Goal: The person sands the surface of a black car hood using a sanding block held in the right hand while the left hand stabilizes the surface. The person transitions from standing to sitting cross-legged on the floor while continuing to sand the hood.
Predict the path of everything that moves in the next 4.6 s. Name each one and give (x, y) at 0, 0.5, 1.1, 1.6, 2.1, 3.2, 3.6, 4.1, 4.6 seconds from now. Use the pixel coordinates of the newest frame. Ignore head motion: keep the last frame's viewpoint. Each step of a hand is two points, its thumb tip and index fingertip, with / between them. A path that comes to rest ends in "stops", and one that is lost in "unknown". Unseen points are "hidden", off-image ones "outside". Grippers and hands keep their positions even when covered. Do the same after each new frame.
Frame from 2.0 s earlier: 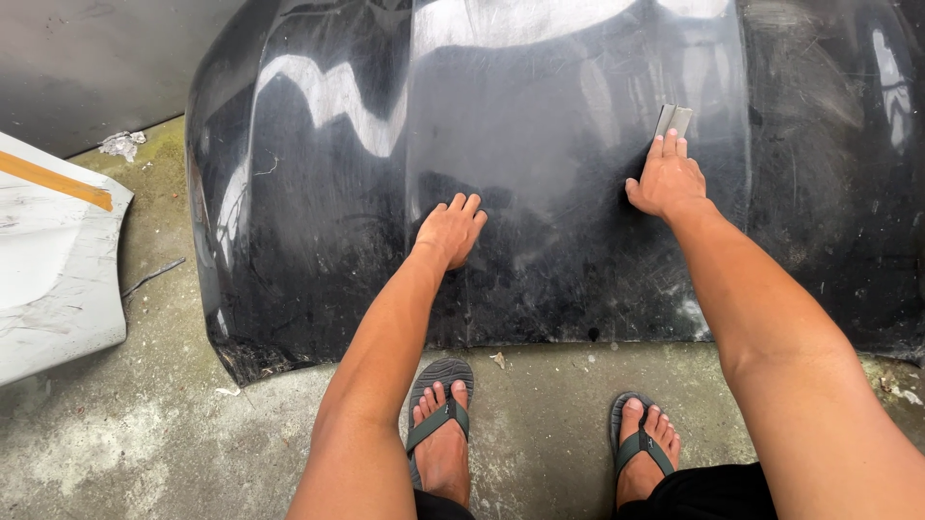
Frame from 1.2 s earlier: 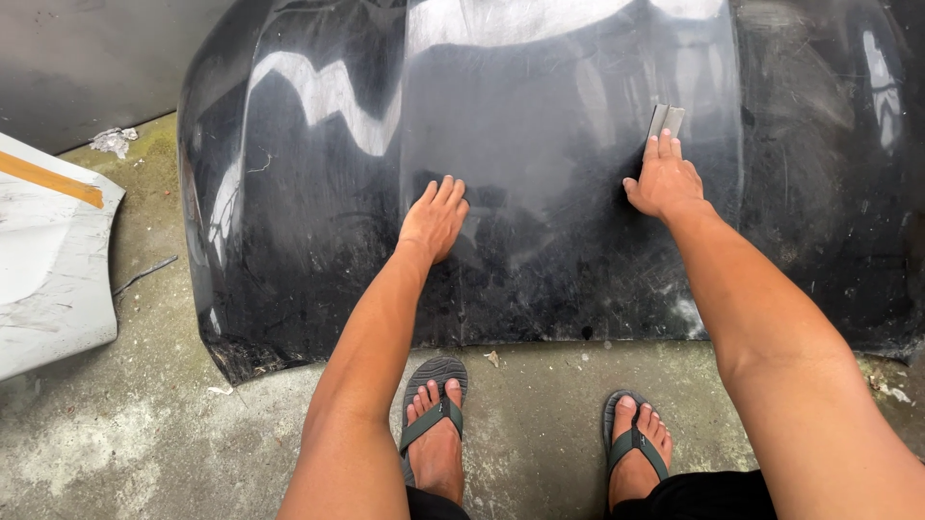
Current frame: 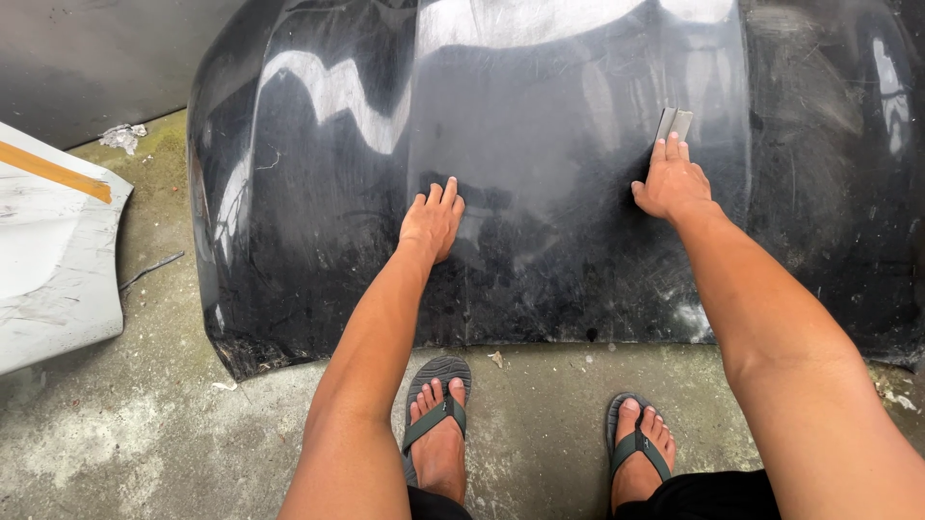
grey sanding block: (673, 127) (674, 126) (674, 127) (674, 128) (674, 127) (515, 176) (606, 114) (615, 121) (629, 105)
left hand: (442, 232)/(454, 201) (441, 237)/(455, 199) (439, 235)/(456, 199) (440, 235)/(455, 199) (439, 237)/(456, 199) (439, 226)/(455, 198) (410, 217)/(424, 193) (422, 221)/(424, 192) (429, 223)/(427, 197)
right hand: (636, 188)/(664, 145) (637, 189)/(665, 145) (636, 189)/(663, 145) (636, 189)/(664, 145) (637, 188)/(663, 145) (542, 237)/(522, 193) (587, 178)/(601, 132) (593, 182)/(613, 142) (598, 165)/(623, 125)

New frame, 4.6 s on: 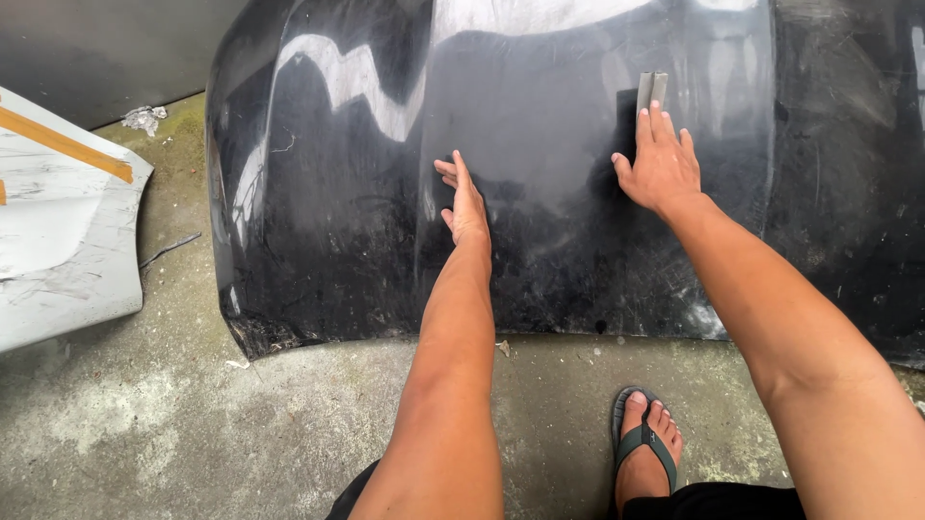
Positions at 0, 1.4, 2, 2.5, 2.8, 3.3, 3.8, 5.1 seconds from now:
grey sanding block: (652, 94) (506, 226) (552, 128) (711, 131) (615, 133) (647, 114) (692, 113) (741, 142)
left hand: (444, 212)/(443, 185) (491, 170)/(477, 162) (485, 165)/(472, 136) (447, 209)/(446, 172) (447, 205)/(448, 173) (475, 201)/(491, 171) (463, 199)/(467, 172) (516, 207)/(521, 145)
right hand: (618, 155)/(645, 115) (510, 272)/(512, 253) (544, 210)/(553, 146) (657, 181)/(696, 147) (613, 206)/(617, 150) (641, 187)/(650, 133) (667, 184)/(687, 131) (709, 204)/(734, 158)

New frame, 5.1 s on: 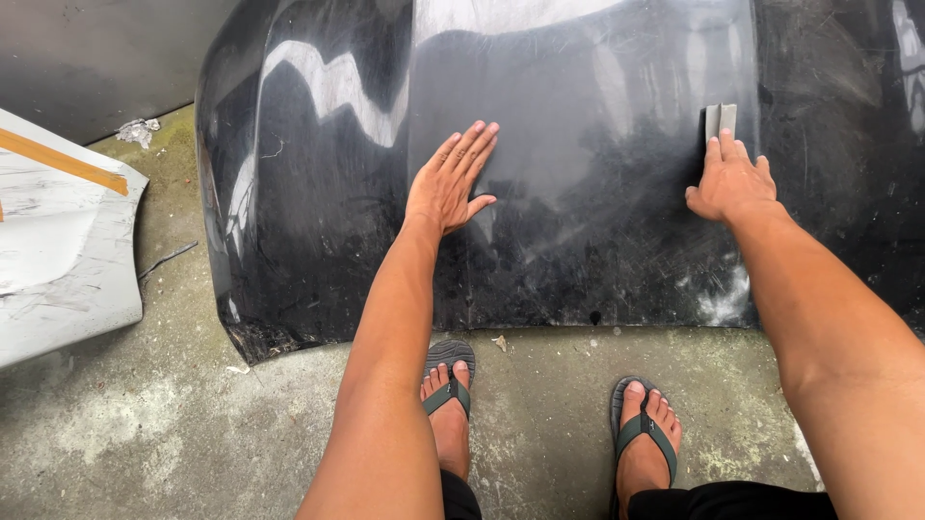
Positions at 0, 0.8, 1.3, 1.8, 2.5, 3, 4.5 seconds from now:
grey sanding block: (721, 124) (724, 126) (706, 124) (699, 122) (699, 124) (694, 124) (592, 130)
left hand: (497, 200)/(498, 136) (506, 225)/(497, 146) (506, 226)/(489, 145) (523, 236)/(541, 175) (499, 235)/(519, 175) (491, 226)/(520, 176) (477, 231)/(493, 181)
right hand: (692, 189)/(716, 142) (696, 190)/(719, 142) (677, 188)/(700, 141) (670, 188)/(690, 139) (668, 189)/(690, 141) (667, 188)/(687, 140) (604, 199)/(595, 148)

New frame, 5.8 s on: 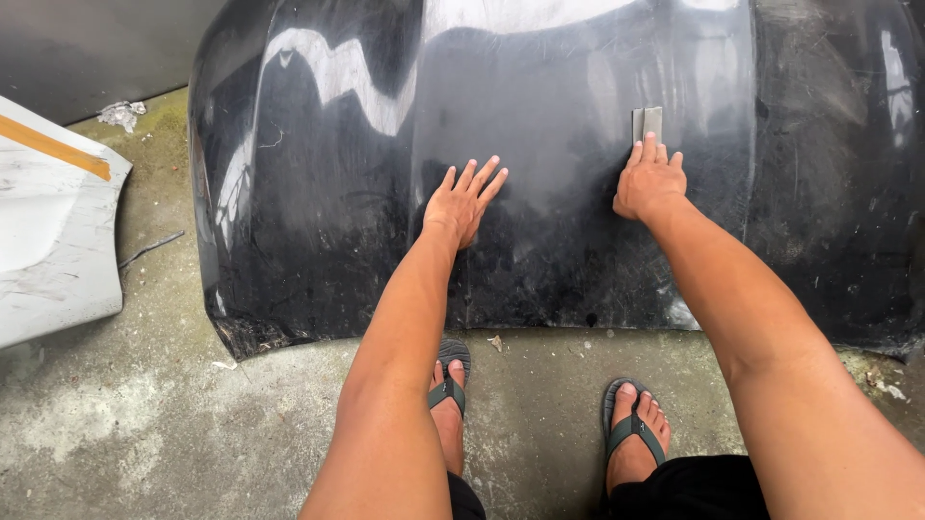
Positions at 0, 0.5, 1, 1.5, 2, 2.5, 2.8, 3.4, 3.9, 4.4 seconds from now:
grey sanding block: (647, 127) (540, 192) (574, 141) (547, 144) (547, 134) (590, 134) (598, 126) (597, 123) (664, 134) (664, 136)
left hand: (473, 217)/(503, 173) (465, 219)/(499, 173) (460, 224)/(492, 178) (463, 220)/(492, 178) (453, 236)/(473, 190) (454, 233)/(473, 189) (454, 234)/(473, 189) (457, 235)/(473, 190) (458, 227)/(476, 188) (476, 117)/(495, 145)
right hand: (622, 198)/(640, 149) (585, 234)/(554, 207) (593, 214)/(577, 162) (576, 210)/(551, 164) (557, 216)/(549, 157) (593, 208)/(593, 156) (595, 194)/(601, 146) (595, 191)/(599, 145) (634, 188)/(652, 156) (633, 194)/(652, 158)

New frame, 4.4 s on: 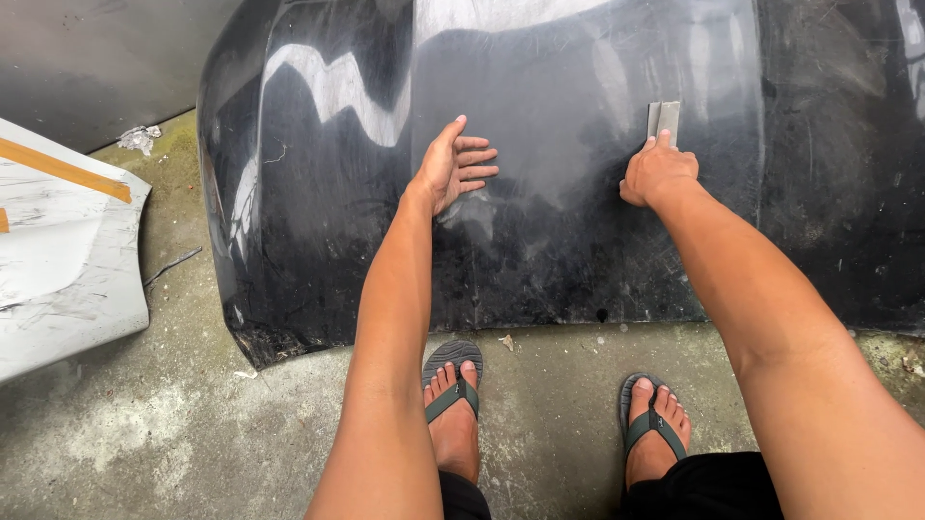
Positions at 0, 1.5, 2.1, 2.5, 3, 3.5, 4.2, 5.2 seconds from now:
grey sanding block: (663, 121) (658, 117) (657, 117) (657, 117) (657, 116) (519, 136) (589, 89) (604, 92)
left hand: (463, 116)/(486, 142) (473, 234)/(474, 188) (475, 222)/(471, 186) (462, 216)/(469, 184) (461, 218)/(469, 184) (467, 212)/(469, 188) (470, 208)/(479, 176) (470, 212)/(479, 174)
right hand: (634, 182)/(653, 144) (637, 171)/(648, 138) (640, 171)/(648, 136) (638, 172)/(649, 136) (636, 174)/(649, 136) (544, 197)/(526, 152) (578, 147)/(594, 108) (591, 151)/(606, 112)

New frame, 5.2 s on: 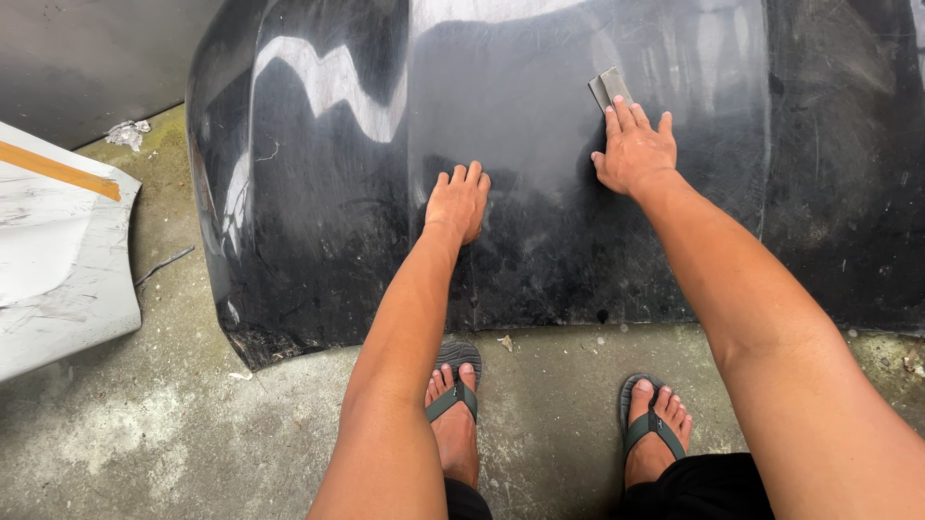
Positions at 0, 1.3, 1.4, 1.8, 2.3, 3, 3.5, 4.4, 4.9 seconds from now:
grey sanding block: (610, 90) (469, 113) (466, 122) (636, 79) (607, 79) (665, 84) (547, 107) (646, 83) (509, 148)
right hand: (596, 151)/(612, 110) (481, 175)/(477, 132) (484, 178)/(476, 137) (612, 146)/(633, 101) (557, 137)/(593, 98) (632, 147)/(660, 109) (548, 181)/(551, 130) (591, 151)/(630, 109) (544, 201)/(525, 163)

